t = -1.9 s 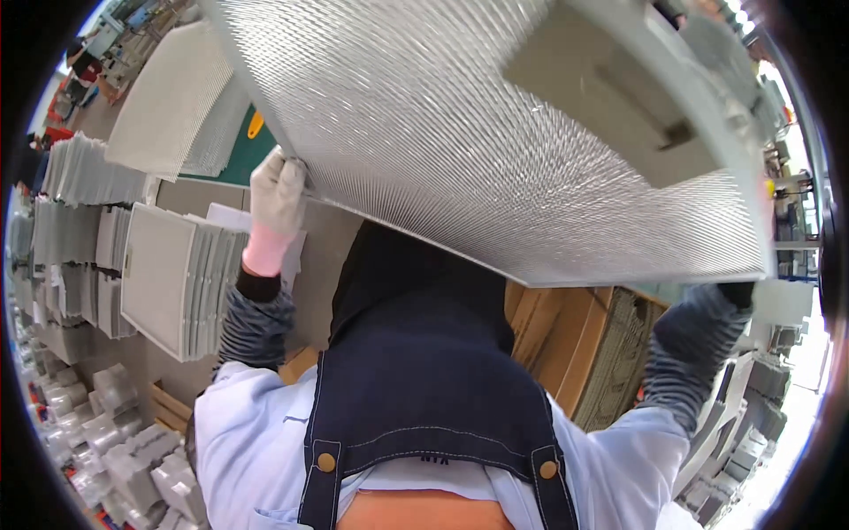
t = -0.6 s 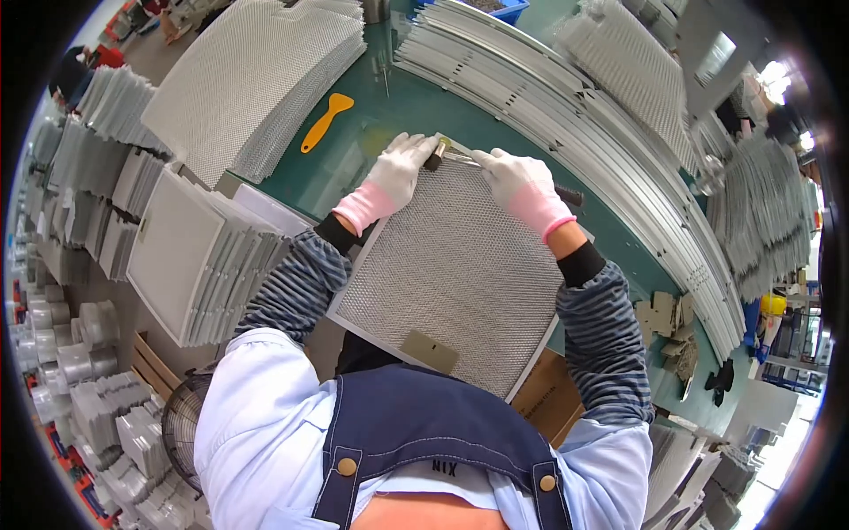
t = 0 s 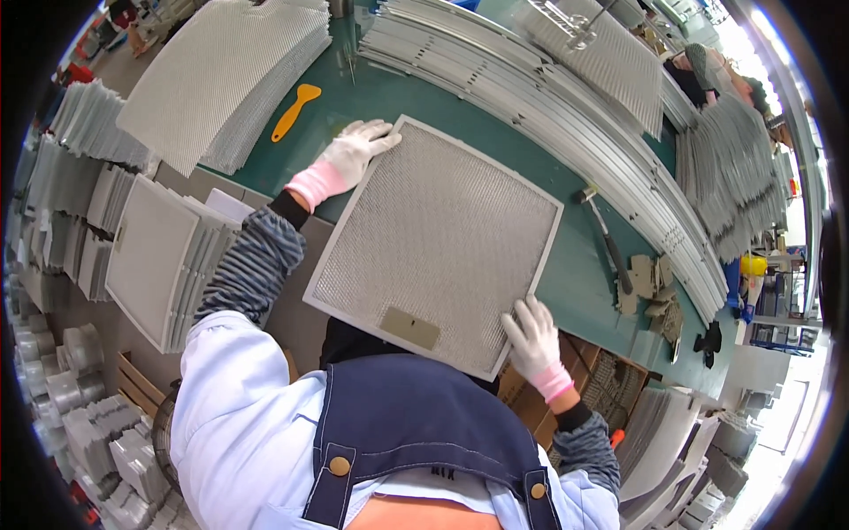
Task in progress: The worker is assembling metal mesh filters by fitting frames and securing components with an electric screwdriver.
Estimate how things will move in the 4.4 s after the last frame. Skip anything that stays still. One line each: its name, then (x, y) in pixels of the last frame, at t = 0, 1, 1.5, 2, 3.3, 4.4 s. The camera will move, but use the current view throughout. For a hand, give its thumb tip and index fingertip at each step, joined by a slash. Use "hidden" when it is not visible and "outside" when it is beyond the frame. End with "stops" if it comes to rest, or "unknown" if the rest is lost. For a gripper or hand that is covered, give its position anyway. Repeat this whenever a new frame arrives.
framed metal mesh filter: (435, 245) (532, 211) (498, 152) (151, 239) (148, 252) (148, 252)
left hand: (370, 149)/(396, 136) (464, 109)/(514, 78) (269, 98)/(287, 42) (126, 323)/(125, 321) (309, 9)/(296, 3) (419, 106)/(430, 100)
right hand: (522, 335)/(511, 317) (557, 278)/(558, 269) (565, 261)/(570, 235) (576, 221)/(575, 203) (683, 100)/(689, 85) (718, 365)/(722, 356)

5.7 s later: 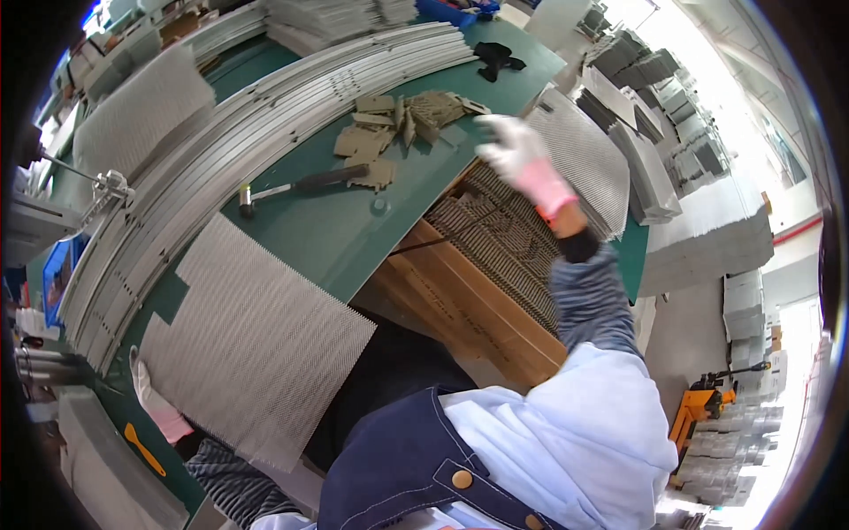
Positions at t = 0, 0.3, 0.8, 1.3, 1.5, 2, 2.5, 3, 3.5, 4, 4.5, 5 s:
notched metal mesh panel: (252, 338) (248, 342) (262, 327) (253, 358) (253, 358) (205, 368) (295, 424) (299, 395) (287, 376) (289, 392) (288, 395) (283, 398)
thin metal mesh sheet: (584, 156) (584, 156) (369, 207) hidden hidden hidden hidden hidden hidden hidden hidden hidden
olive plastic latch: hidden hidden hidden hidden hidden hidden hidden hidden hidden (214, 298) (209, 305) (220, 320)
left hand: (136, 365)/(133, 348) (138, 348)/(136, 329) (197, 459)/(203, 456) (134, 373)/(139, 350) (144, 358)/(139, 339) (114, 397)/(108, 388) (176, 445)/(159, 423) (239, 369)/(234, 357) (237, 335)/(234, 330) (249, 344)/(237, 302) (245, 346)/(236, 309) (219, 355)/(206, 346)
right hand: (476, 156)/(475, 125) (575, 179)/(581, 153) (569, 117)/(575, 93) (291, 262)/(277, 245) (295, 258)/(284, 240) (276, 303)/(266, 274) (390, 332)/(364, 323) (290, 292)/(279, 285) (383, 126)/(368, 111) (218, 290)/(214, 282) (209, 302)/(208, 301) (226, 314)/(218, 317)

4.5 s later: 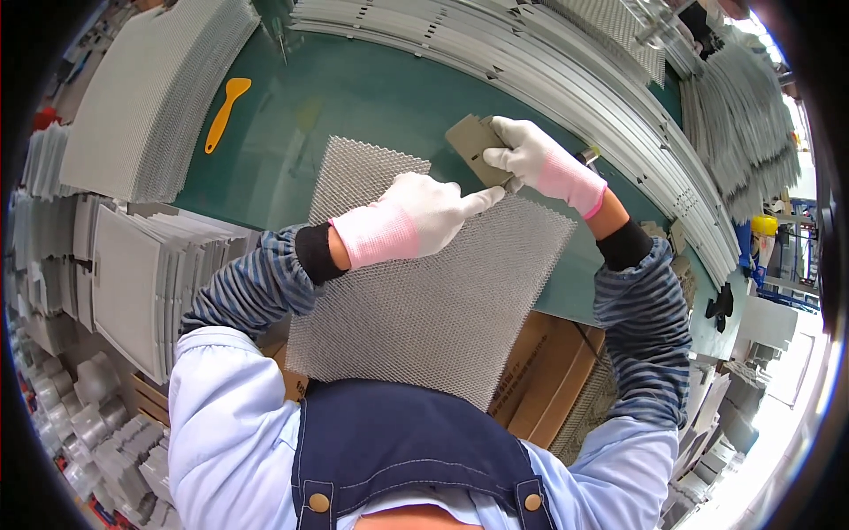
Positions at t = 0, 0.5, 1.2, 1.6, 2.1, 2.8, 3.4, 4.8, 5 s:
notched metal mesh panel: (418, 281) (421, 284) (424, 288) (421, 290) (417, 264) (444, 269) (447, 317) (405, 386) (409, 389)
olive plastic latch: (480, 150) (480, 176) (457, 195) (462, 195) (465, 174) (467, 185) (548, 253) (528, 337) (528, 333)
aluminium frame strip: hidden hidden hidden hidden hidden hidden (471, 146) (482, 272) (496, 281)
left hand: (453, 211)/(492, 189) (438, 187)/(436, 163) (433, 180)/(441, 169) (435, 179)/(444, 168) (350, 131)/(321, 94) (330, 118)/(337, 106) (375, 196)/(396, 142) (272, 278)/(291, 193) (269, 259)/(281, 174)
right hand: (488, 152)/(481, 145) (491, 184)/(477, 169) (466, 226)/(476, 199) (462, 227)/(468, 211) (469, 186)/(476, 151) (647, 187)/(650, 181) (663, 258)/(658, 215) (576, 318)/(550, 268) (552, 335)/(535, 293)

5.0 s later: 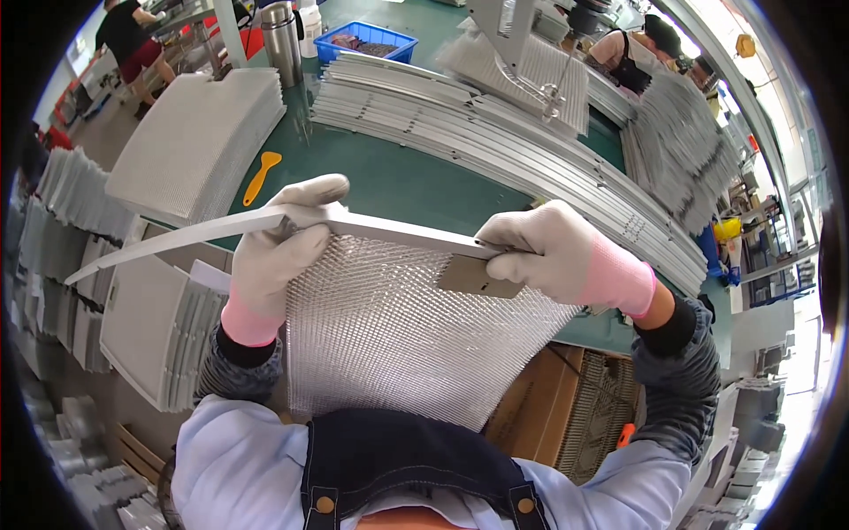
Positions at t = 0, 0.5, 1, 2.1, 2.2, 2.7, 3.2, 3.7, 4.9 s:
notched metal mesh panel: (405, 329) (425, 341) (415, 344) (435, 293) (439, 297) (424, 316) (453, 319) (452, 306) (428, 310)
olive plastic latch: (478, 276) (435, 286) (459, 292) (520, 238) (510, 238) (453, 231) (480, 245) (468, 232) (453, 235)
aluminium frame strip: (451, 242) (443, 251) (456, 255) (508, 199) (509, 209) (461, 211) (491, 229) (480, 212) (456, 218)
left hand: (320, 235)/(332, 191) (243, 221)/(259, 197) (261, 215)/(275, 199) (346, 327)/(346, 325) (331, 365)/(336, 362) (316, 305)/(329, 304) (335, 302)/(347, 300) (313, 308)/(327, 302) (327, 300)/(341, 300)
right hand: (495, 278)/(481, 259) (602, 306)/(580, 277) (594, 315)/(577, 279) (525, 223)/(519, 196) (511, 220)/(501, 201) (543, 251)/(541, 253) (572, 272)/(562, 279) (574, 259)/(568, 268) (538, 242)/(536, 238)

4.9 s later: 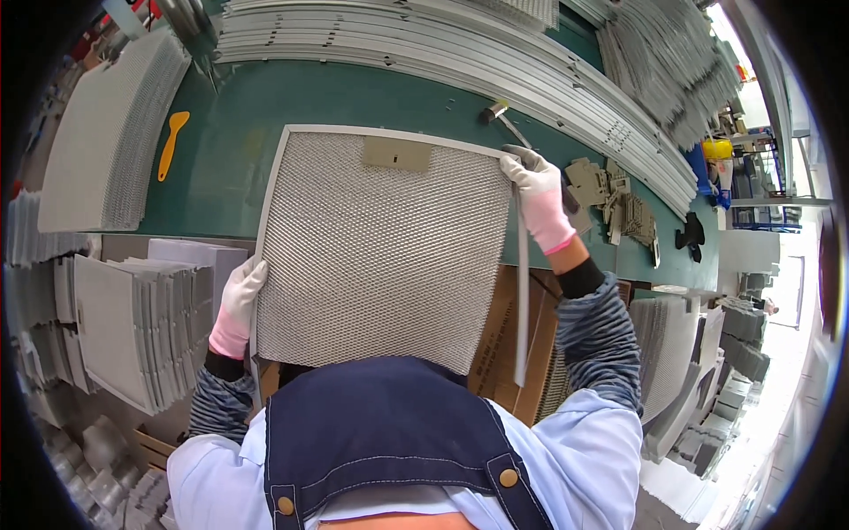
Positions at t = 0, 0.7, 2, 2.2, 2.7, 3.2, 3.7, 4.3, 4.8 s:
notched metal mesh panel: (378, 249) (389, 256) (346, 95) (369, 227) (327, 278) (330, 292) (328, 302) (350, 283) (345, 260)
olive plastic latch: (397, 155) (404, 167) (117, 150) (210, 234) (185, 301) (178, 326) (185, 321) (210, 311) (242, 273)
aluminium frame strip: (398, 134) (408, 147) (87, 169) (184, 227) (165, 305) (159, 331) (170, 329) (196, 320) (226, 284)
left hand: (264, 260)/(282, 252) (271, 262)/(287, 256) (317, 263)/(310, 255) (299, 347)/(300, 325) (309, 162)/(285, 125) (297, 204)/(299, 178) (368, 212)/(315, 182) (383, 179)/(357, 159) (376, 153)/(377, 131)
right hand: (504, 153)/(502, 147) (504, 204)/(492, 207) (659, 121)/(619, 64) (537, 200)/(494, 178) (479, 202)/(470, 188) (442, 225)/(411, 181) (478, 221)/(457, 202) (484, 206)/(452, 172) (473, 179)/(442, 150)

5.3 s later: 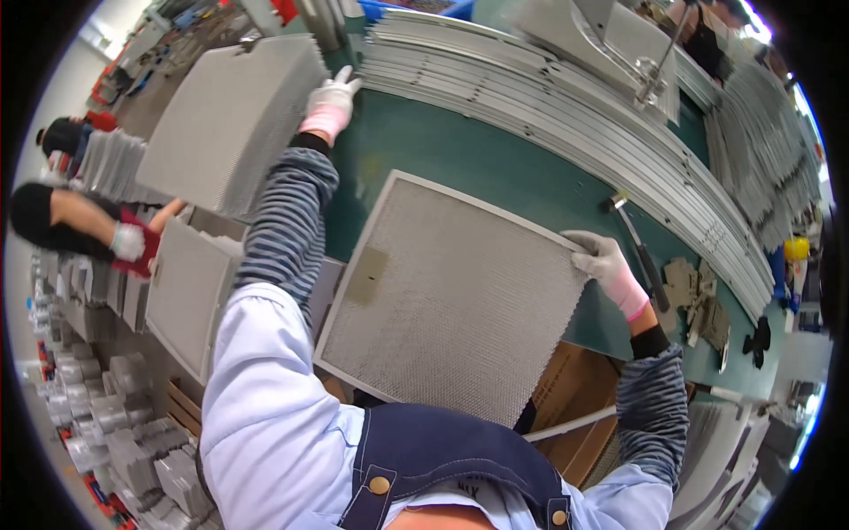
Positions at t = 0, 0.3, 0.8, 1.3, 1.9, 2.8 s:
notched metal mesh panel: (448, 294) (460, 291) (454, 304) (466, 288) (544, 241) (486, 341)
olive plastic latch: (367, 276) (366, 269) (360, 275) (394, 254) (406, 305) (443, 447)
aluminium frame strip: (353, 268) (354, 260) (344, 273) (378, 245) (398, 318) (438, 453)
left hand: (348, 90)/(353, 81) (360, 114)/(360, 115) (416, 198)/(447, 195) (348, 212)/(360, 170) (382, 222)/(392, 193) (331, 261)/(346, 232)
right hand: (575, 258)/(564, 235) (573, 258)/(562, 232) (568, 259)/(561, 234) (601, 273)/(599, 253) (689, 296)/(697, 245) (666, 296)/(655, 284)

